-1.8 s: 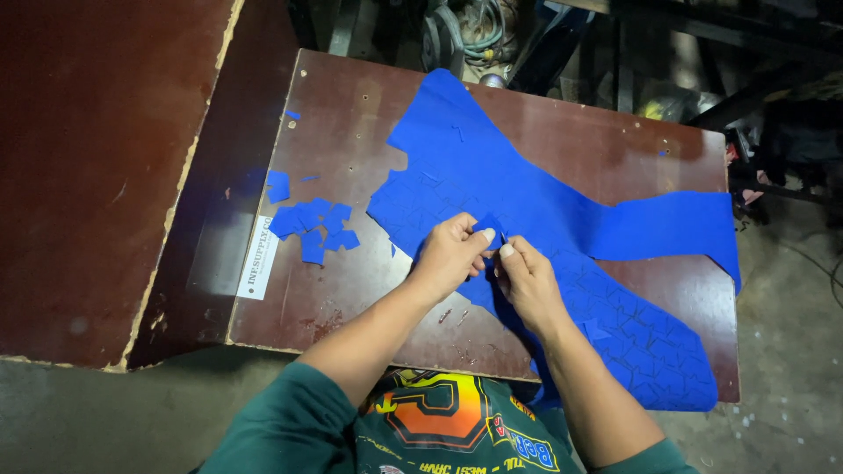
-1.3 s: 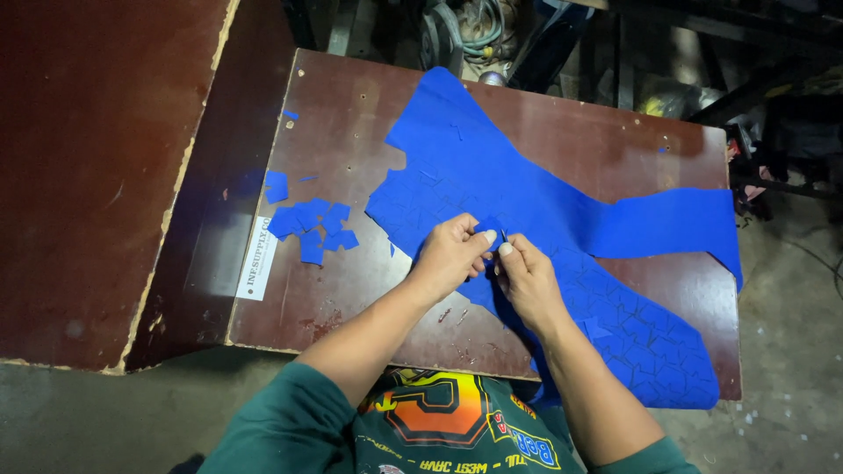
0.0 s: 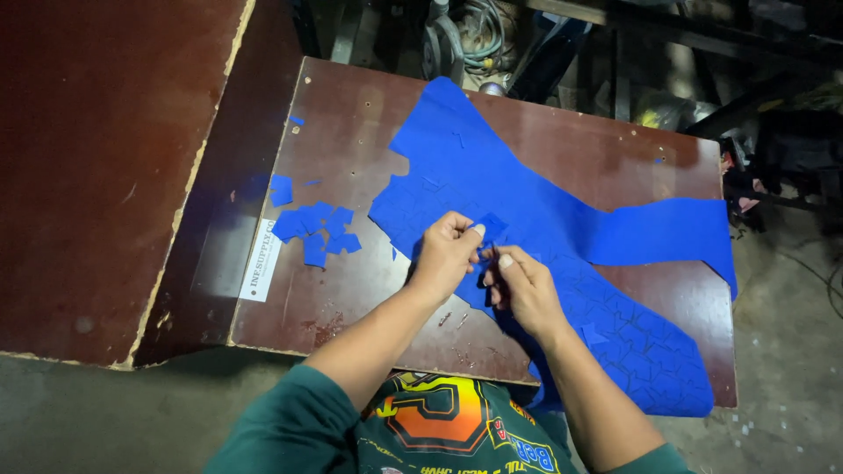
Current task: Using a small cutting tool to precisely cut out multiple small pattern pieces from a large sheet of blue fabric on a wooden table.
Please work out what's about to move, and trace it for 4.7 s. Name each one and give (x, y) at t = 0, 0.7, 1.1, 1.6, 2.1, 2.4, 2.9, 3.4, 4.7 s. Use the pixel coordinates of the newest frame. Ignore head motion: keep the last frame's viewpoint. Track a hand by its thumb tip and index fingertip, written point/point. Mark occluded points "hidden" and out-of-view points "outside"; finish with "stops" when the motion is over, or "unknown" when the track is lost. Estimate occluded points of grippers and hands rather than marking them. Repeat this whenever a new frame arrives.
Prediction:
red and black thread snips: (498, 266) (494, 258) (495, 257) (495, 258) (497, 255) (526, 254) (501, 264) stops
small blue fabric pattern piece: (490, 228) (488, 224) (493, 228) (495, 230) (491, 227) (503, 245) (483, 227) (490, 235) (494, 233)
left hand: (479, 229)/(478, 235) (477, 226)/(477, 232) (484, 230)/(482, 236) (485, 231)/(484, 237) (482, 230)/(482, 237) (491, 253)/(491, 246) (479, 232)/(478, 229) (485, 236)/(481, 242) (488, 236)/(486, 241)
right hand: (503, 258)/(482, 255) (498, 253)/(479, 260) (500, 250)/(482, 258) (499, 251)/(482, 259) (500, 251)/(483, 257) (508, 252)/(511, 240) (508, 256)/(493, 239) (503, 254)/(485, 271) (503, 253)/(489, 263)

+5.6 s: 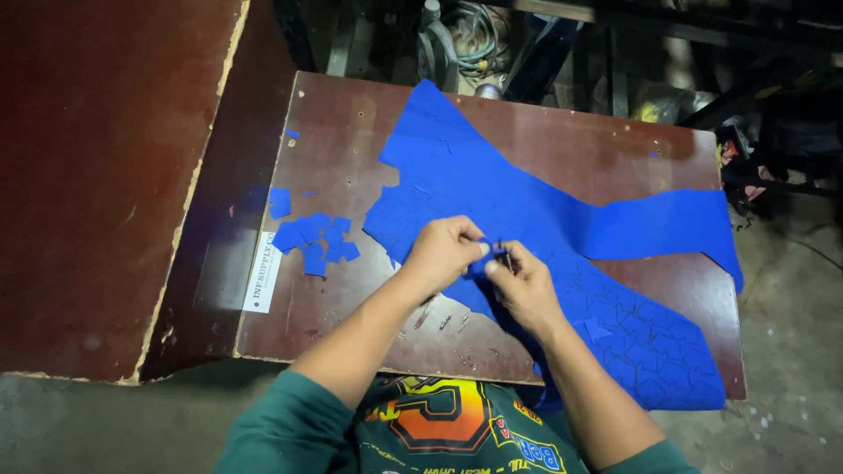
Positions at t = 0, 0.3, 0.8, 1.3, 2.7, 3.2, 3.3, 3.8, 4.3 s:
red and black thread snips: (508, 263) (508, 268) (497, 267) (494, 261) (494, 260) (510, 261) (517, 266) (524, 250) (503, 267)
small blue fabric pattern piece: (489, 254) (485, 235) (486, 233) (482, 243) (494, 244) (487, 248) (488, 250) (497, 252) (484, 246)
left hand: (478, 249)/(483, 241) (476, 235)/(473, 233) (474, 232)/(474, 230) (479, 240)/(480, 238) (487, 245)/(486, 246) (482, 245)/(484, 244) (480, 246)/(483, 243) (488, 257)/(491, 249) (476, 239)/(476, 240)
right hand: (493, 266)/(488, 259) (512, 257)/(492, 243) (500, 257)/(480, 256) (498, 255)/(481, 258) (500, 250)/(486, 256) (514, 246)/(497, 245) (525, 241)/(506, 239) (503, 252)/(507, 238) (506, 256)/(488, 249)

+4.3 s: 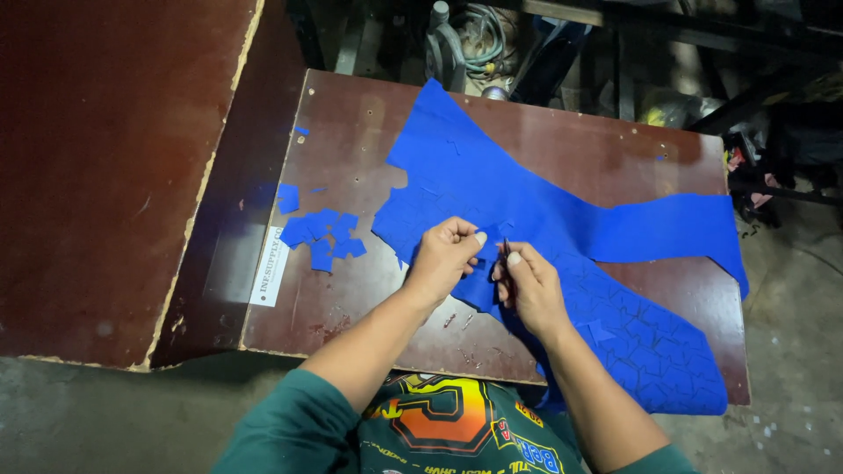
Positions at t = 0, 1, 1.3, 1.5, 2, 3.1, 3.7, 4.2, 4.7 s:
red and black thread snips: (507, 266) (504, 256) (504, 257) (505, 256) (505, 255) (527, 273) (519, 271) stops
small blue fabric pattern piece: (489, 245) (494, 250) (494, 250) (495, 253) (496, 256) (486, 241) (344, 203) hidden hidden
pile of small blue fabric pieces: (321, 232) (321, 232) (321, 232) (321, 232) (321, 232) (321, 232) (321, 232) (321, 232) (305, 221)
left hand: (481, 238)/(481, 239) (489, 244)/(488, 245) (488, 245)/(487, 247) (488, 248)/(490, 247) (488, 251)/(489, 248) (474, 245)/(483, 225) (407, 234)/(408, 206) (316, 195)/(319, 175) (355, 243)/(344, 209)
right hand: (511, 255)/(493, 249) (507, 250)/(492, 263) (508, 249)/(493, 262) (510, 252)/(494, 260) (511, 253)/(496, 258) (527, 251)/(512, 237) (517, 253)/(503, 239) stops

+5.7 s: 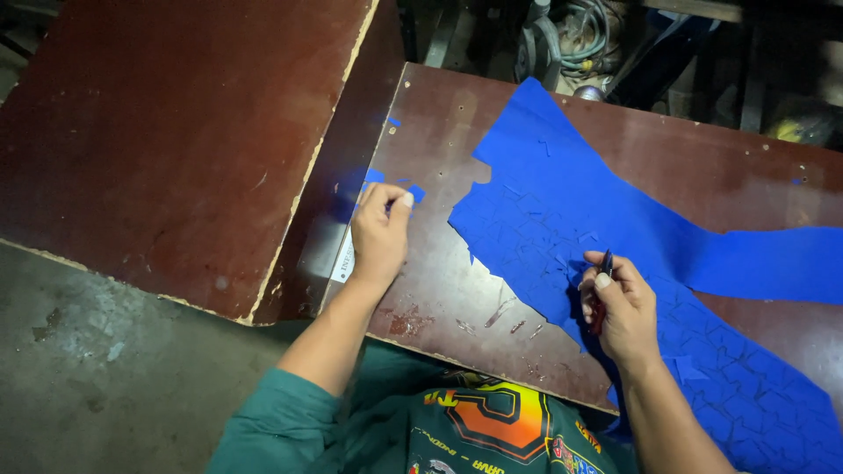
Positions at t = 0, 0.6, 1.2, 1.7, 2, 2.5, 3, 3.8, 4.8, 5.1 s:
large blue fabric sheet: (624, 245) (624, 245) (624, 245) (624, 245) (624, 245) (635, 233) (644, 223) (669, 165) (631, 211) (632, 211)
red and black thread snips: (601, 291) (602, 286) (598, 288) (595, 286) (592, 282) (655, 272) (628, 312) hidden (675, 219) (682, 247)
jagged blue fabric scrap: (414, 194) (454, 156) (467, 135) stops
pile of small blue fabric pieces: (374, 198) (374, 198) (392, 195) (372, 201) (385, 215) stops
left hand: (406, 196)/(406, 204) (441, 163)/(445, 150) (426, 222)/(416, 184) (418, 199)/(409, 170) (485, 230)/(497, 197) (503, 248)/(512, 216) (518, 256)/(510, 213) (546, 147)/(578, 140) (498, 249)/(523, 242) (496, 249)/(523, 242)
right hand: (599, 276)/(590, 255) (599, 276)/(590, 257) (595, 275)/(589, 256) (591, 279)/(586, 258) (591, 279)/(582, 262) (646, 275)/(665, 255) (630, 317)/(634, 305) (731, 192)/(741, 186) (674, 211)/(676, 186) (662, 229)/(653, 204)

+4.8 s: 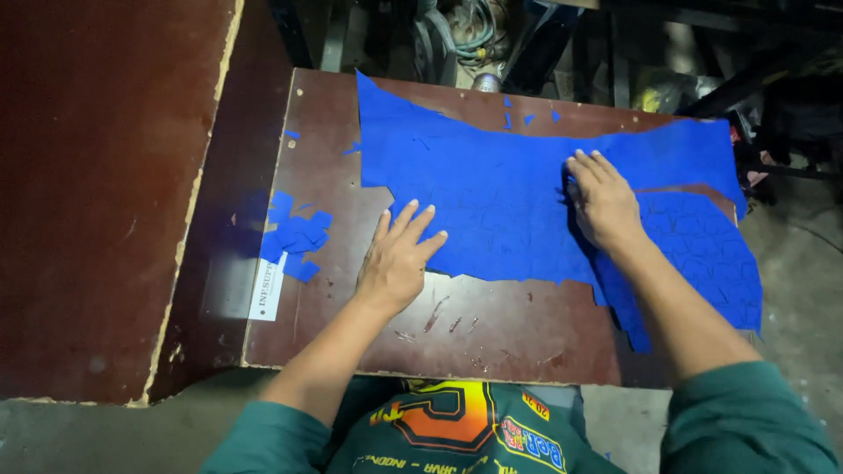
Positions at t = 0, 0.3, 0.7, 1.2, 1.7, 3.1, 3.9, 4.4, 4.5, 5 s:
large blue fabric sheet: (533, 192) (534, 193) (528, 189) (530, 197) (535, 187) (509, 177) (511, 177) (513, 179) (513, 179) (520, 170)
red and black thread snips: (572, 192) (581, 217) (593, 250) (586, 266) (630, 281) (563, 271) (552, 305) (547, 303) (553, 302) (595, 281)
left hand: (419, 248)/(442, 236) (417, 249)/(442, 237) (412, 261)/(430, 231) (470, 208)/(436, 157) (481, 242)/(493, 209) (510, 271)/(502, 240) (509, 282)/(492, 282) (527, 272)/(514, 282) (524, 276)/(514, 288) (516, 264)/(512, 274)
right hand: (569, 186)/(567, 163) (562, 203)/(551, 182) (594, 248)/(588, 219) (582, 259)/(581, 229) (638, 269)/(629, 242) (567, 267)/(558, 234) (527, 299)/(546, 272) (541, 298)/(546, 290) (548, 296)/(546, 288) (589, 283)/(590, 268)

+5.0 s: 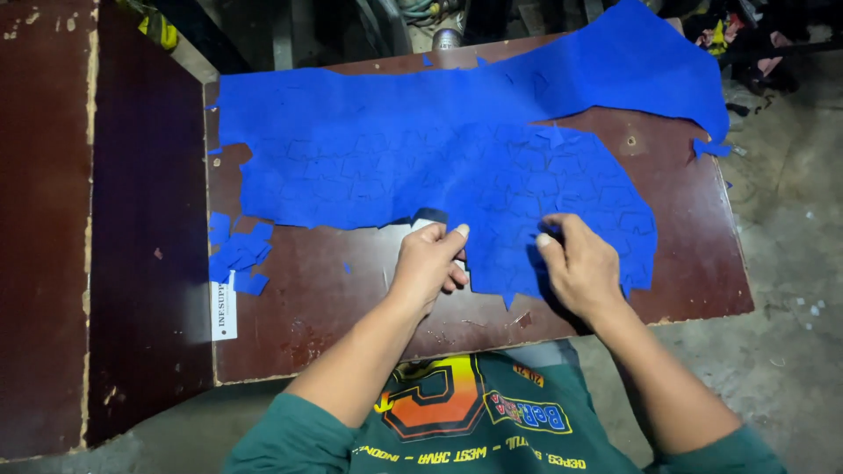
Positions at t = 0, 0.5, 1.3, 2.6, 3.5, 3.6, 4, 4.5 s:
large blue fabric sheet: (441, 136) (442, 124) (458, 110) (468, 114) (467, 115) (465, 115) (463, 112) (462, 109)
red and black thread snips: (552, 233) (575, 226) (559, 311) (560, 310) (556, 305) (558, 302) (552, 281) (543, 271)
left hand: (462, 233)/(465, 244) (490, 257)/(485, 264) (540, 251)/(530, 243) (528, 254)/(527, 259) (525, 258)/(520, 261) (520, 257)/(517, 261) (518, 250)/(514, 255) (511, 256)/(510, 262)
right hand: (545, 237)/(546, 219) (570, 230)/(563, 208) (559, 285)/(535, 281) (555, 277)/(532, 288) (553, 281)/(533, 293) (557, 284)/(540, 303) (542, 271)/(552, 303) (538, 264)/(552, 288)

